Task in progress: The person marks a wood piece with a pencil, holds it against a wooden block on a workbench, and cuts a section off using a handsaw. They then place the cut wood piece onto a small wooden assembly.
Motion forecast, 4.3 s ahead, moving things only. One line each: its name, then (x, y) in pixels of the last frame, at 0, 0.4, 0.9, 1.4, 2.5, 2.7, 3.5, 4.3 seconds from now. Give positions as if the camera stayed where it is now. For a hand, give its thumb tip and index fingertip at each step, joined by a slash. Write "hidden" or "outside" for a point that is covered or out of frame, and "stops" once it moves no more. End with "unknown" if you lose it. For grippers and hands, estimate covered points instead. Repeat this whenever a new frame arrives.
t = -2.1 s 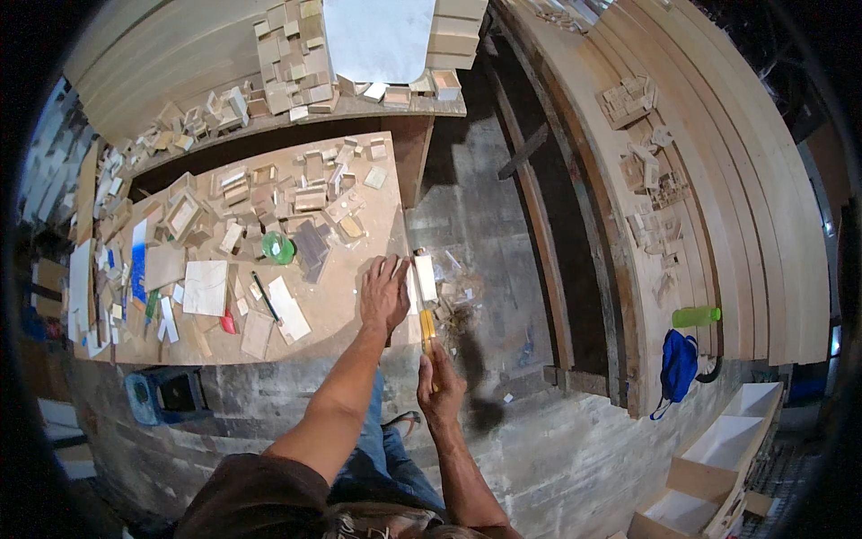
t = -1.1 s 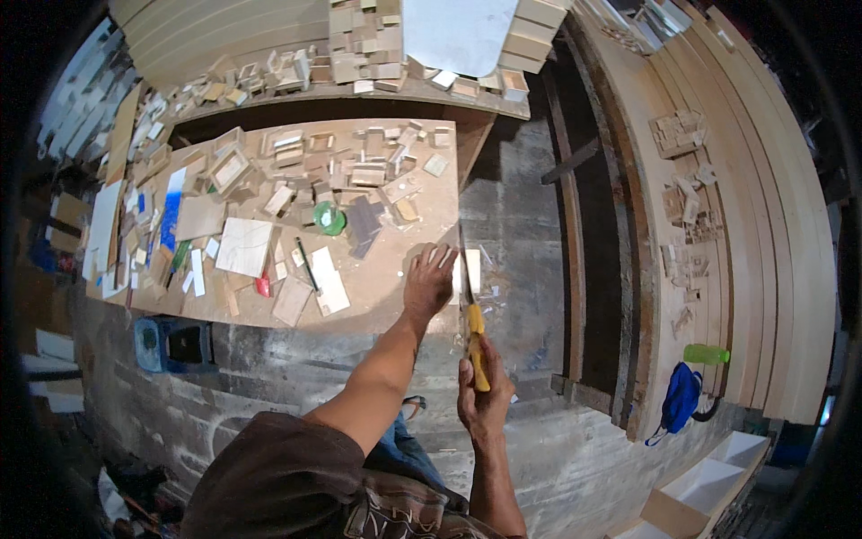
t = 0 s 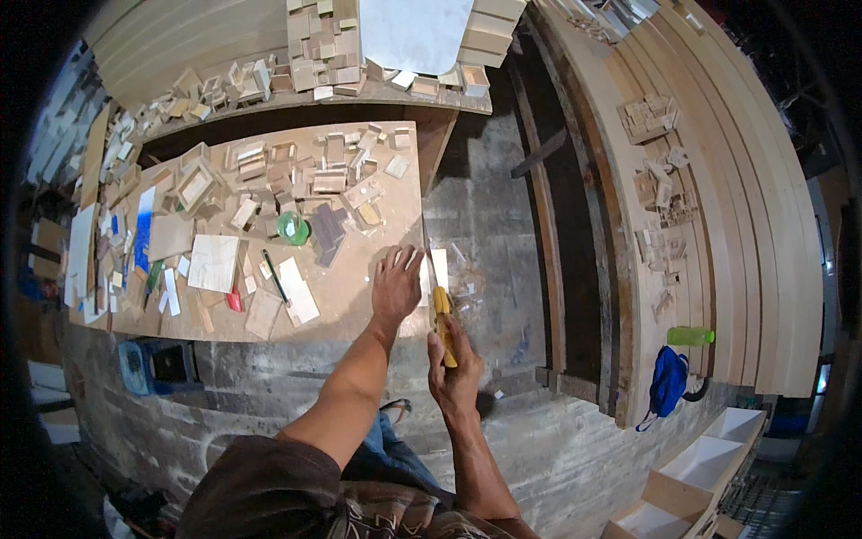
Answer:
handsaw with yellow handle: (439, 295) (435, 291) (436, 275) (435, 273) (434, 267) (439, 280) (435, 278) (439, 261)
right hand: (430, 343)/(448, 320) (430, 330)/(444, 309) (429, 311)/(441, 296) (432, 308)/(443, 294) (434, 299)/(445, 286) (438, 307)/(448, 293) (433, 311)/(443, 299) (436, 287)/(445, 278)

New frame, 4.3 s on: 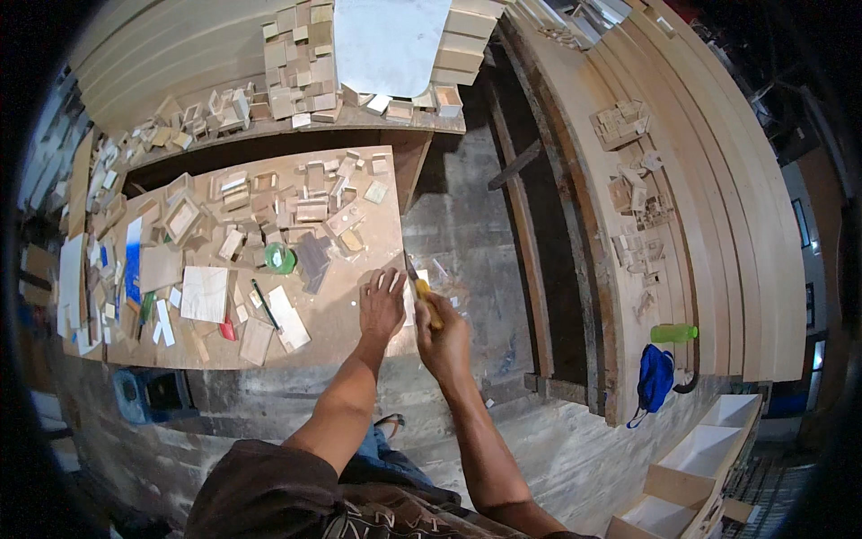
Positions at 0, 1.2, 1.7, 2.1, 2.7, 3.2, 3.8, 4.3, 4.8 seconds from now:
handsaw with yellow handle: (420, 286) (417, 317) (411, 299) (417, 321) (416, 306) (415, 293) (418, 275) (422, 311) (425, 302)
right hand: (419, 310)/(426, 301) (413, 354)/(425, 336) (398, 333)/(413, 312) (403, 359)/(419, 335) (414, 350)/(425, 330) (415, 324)/(424, 307) (417, 305)/(423, 293) (421, 350)/(429, 331) (422, 339)/(429, 321)

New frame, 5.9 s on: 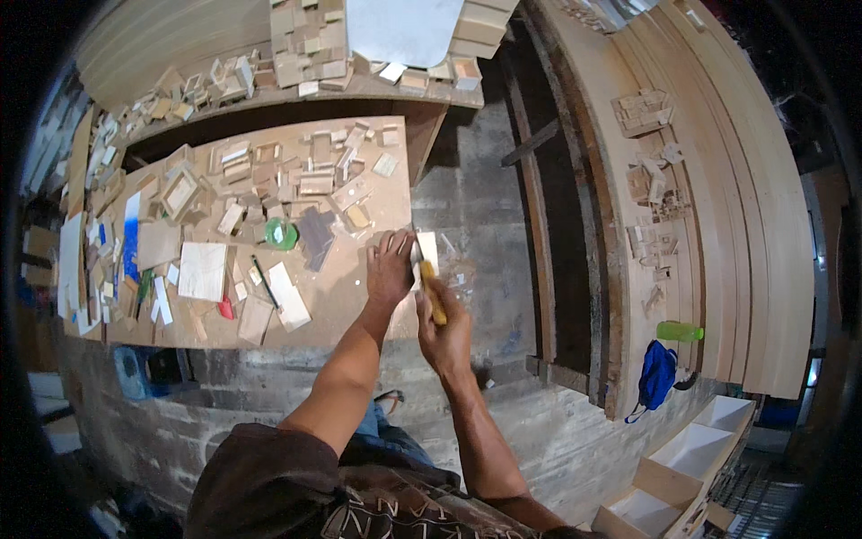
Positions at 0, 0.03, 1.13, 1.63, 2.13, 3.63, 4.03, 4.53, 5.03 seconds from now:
handsaw with yellow handle: (426, 268) (426, 272) (440, 306) (428, 293) (438, 291) (453, 309) (427, 289) (432, 332) (432, 310)
right hand: (423, 298)/(430, 283) (426, 306)/(432, 289) (437, 340)/(444, 321) (426, 339)/(438, 318) (425, 326)/(434, 310) (451, 361)/(467, 336) (424, 332)/(438, 309) (430, 376)/(439, 352) (429, 351)/(435, 331)

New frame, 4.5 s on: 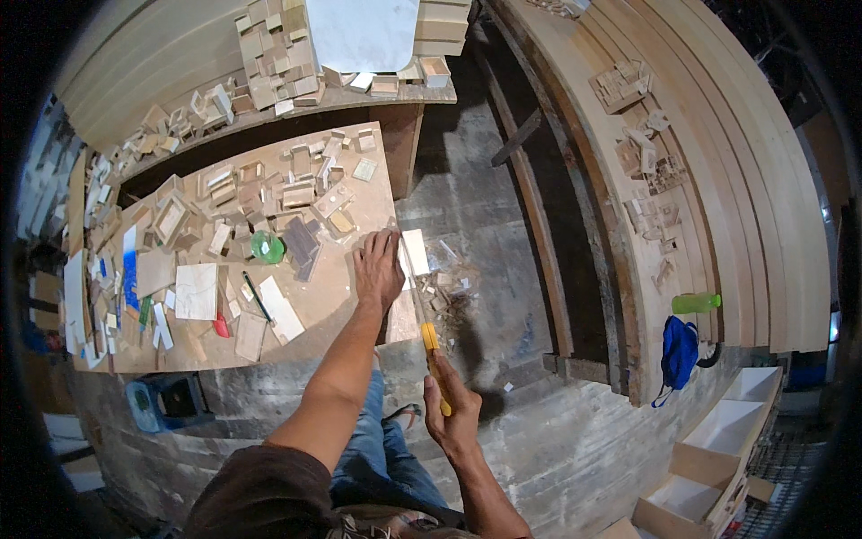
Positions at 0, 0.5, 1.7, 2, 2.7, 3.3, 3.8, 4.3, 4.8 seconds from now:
handsaw with yellow handle: (427, 329) (424, 304) (432, 324) (419, 279) (425, 281) (433, 318) (428, 290) (426, 299) (431, 310)
right hand: (429, 375)/(437, 350) (423, 348)/(429, 327) (430, 362)/(438, 340) (422, 323)/(429, 303) (425, 325)/(432, 305) (430, 354)/(438, 332) (430, 340)/(439, 320) (430, 344)/(437, 321) (429, 350)/(436, 329)

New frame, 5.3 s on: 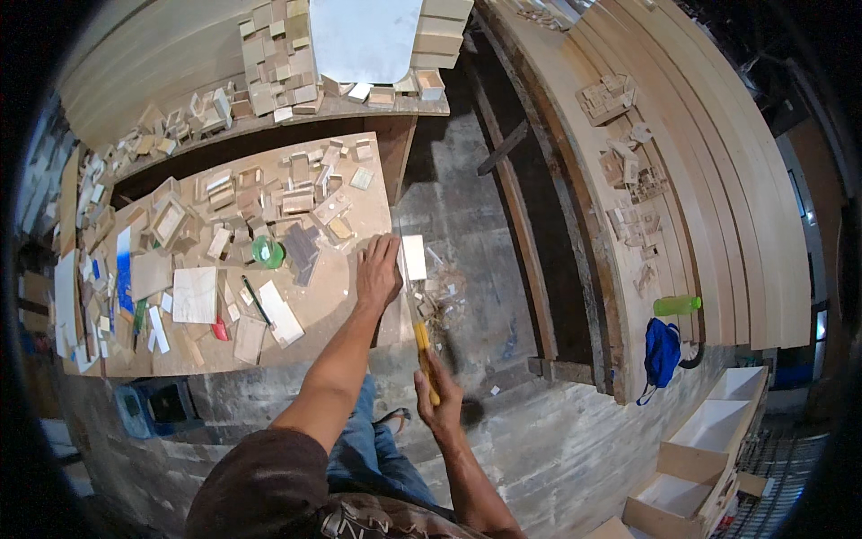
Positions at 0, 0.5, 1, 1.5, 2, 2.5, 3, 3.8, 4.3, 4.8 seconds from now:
handsaw with yellow handle: (419, 329) (391, 381) (396, 411) (432, 480) (502, 464) (406, 327) (376, 278) (362, 288) stops
narrow pale wood piece: (415, 257) (385, 293) (385, 293) (385, 293) (400, 282) (331, 301) (375, 262) (608, 262) (605, 244) (567, 249)
wide pale wood board: (400, 264) (367, 298) (369, 298) (359, 290) (355, 288) hidden hidden hidden hidden hidden
small wooden assembly: (645, 279) (645, 279) (645, 279) (645, 279) (645, 279) (645, 279) (645, 279) (645, 279) (637, 260) (605, 247)
left hand: (389, 264)/(393, 240) (360, 294)/(360, 271) (360, 293)/(362, 270) (354, 280)/(355, 259) (397, 292)/(384, 262) (319, 287)/(337, 274) (370, 249)/(369, 233) (608, 255)/(600, 247) (598, 230)/(591, 229) (555, 233)/(549, 225)
right hand: (415, 375)/(428, 350) (393, 420)/(400, 396) (399, 443)/(404, 423) (434, 505)/(441, 488) (494, 486)/(502, 467) (388, 366)/(390, 346) (350, 346)/(347, 331) (631, 278)/(643, 270) (640, 261)/(650, 248) (615, 254)/(621, 233)

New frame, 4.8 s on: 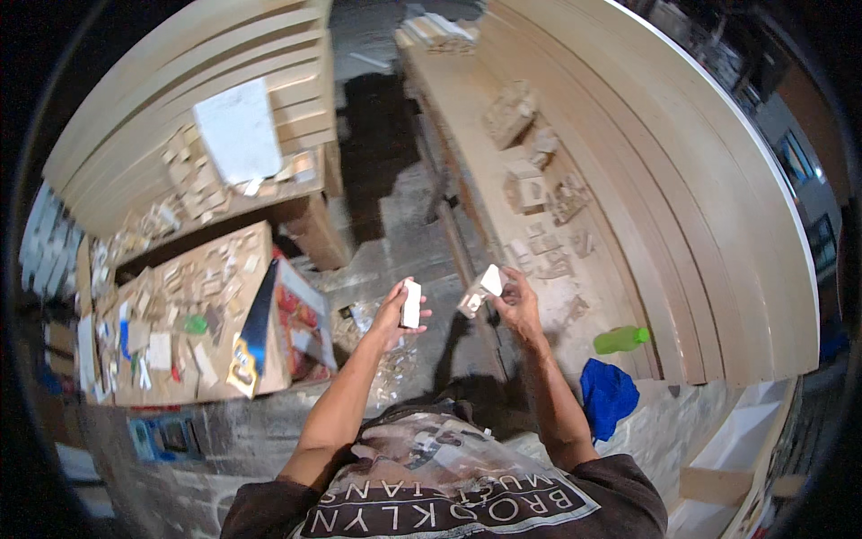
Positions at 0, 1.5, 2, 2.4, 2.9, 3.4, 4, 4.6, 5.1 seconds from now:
narrow pale wood piece: (411, 305) (187, 381) (158, 373) (155, 359) (151, 360) stops
small wooden assembly: (481, 291) (234, 358) (172, 341) (179, 336) (172, 338) (178, 339) (172, 344) stops
left hand: (405, 288)/(411, 279) (190, 370)/(196, 363) (171, 369)/(165, 358) (170, 355)/(168, 350) (164, 349)/(168, 348) (163, 352)/(166, 339) (163, 356)/(170, 347) stops
right hand: (492, 298)/(504, 271) (230, 375)/(226, 341) (179, 353)/(171, 327) (178, 351)/(177, 326) (171, 352)/(169, 329) (175, 351)/(170, 333) (172, 356)/(166, 339) (173, 356)/(171, 335) (168, 358)/(172, 342)

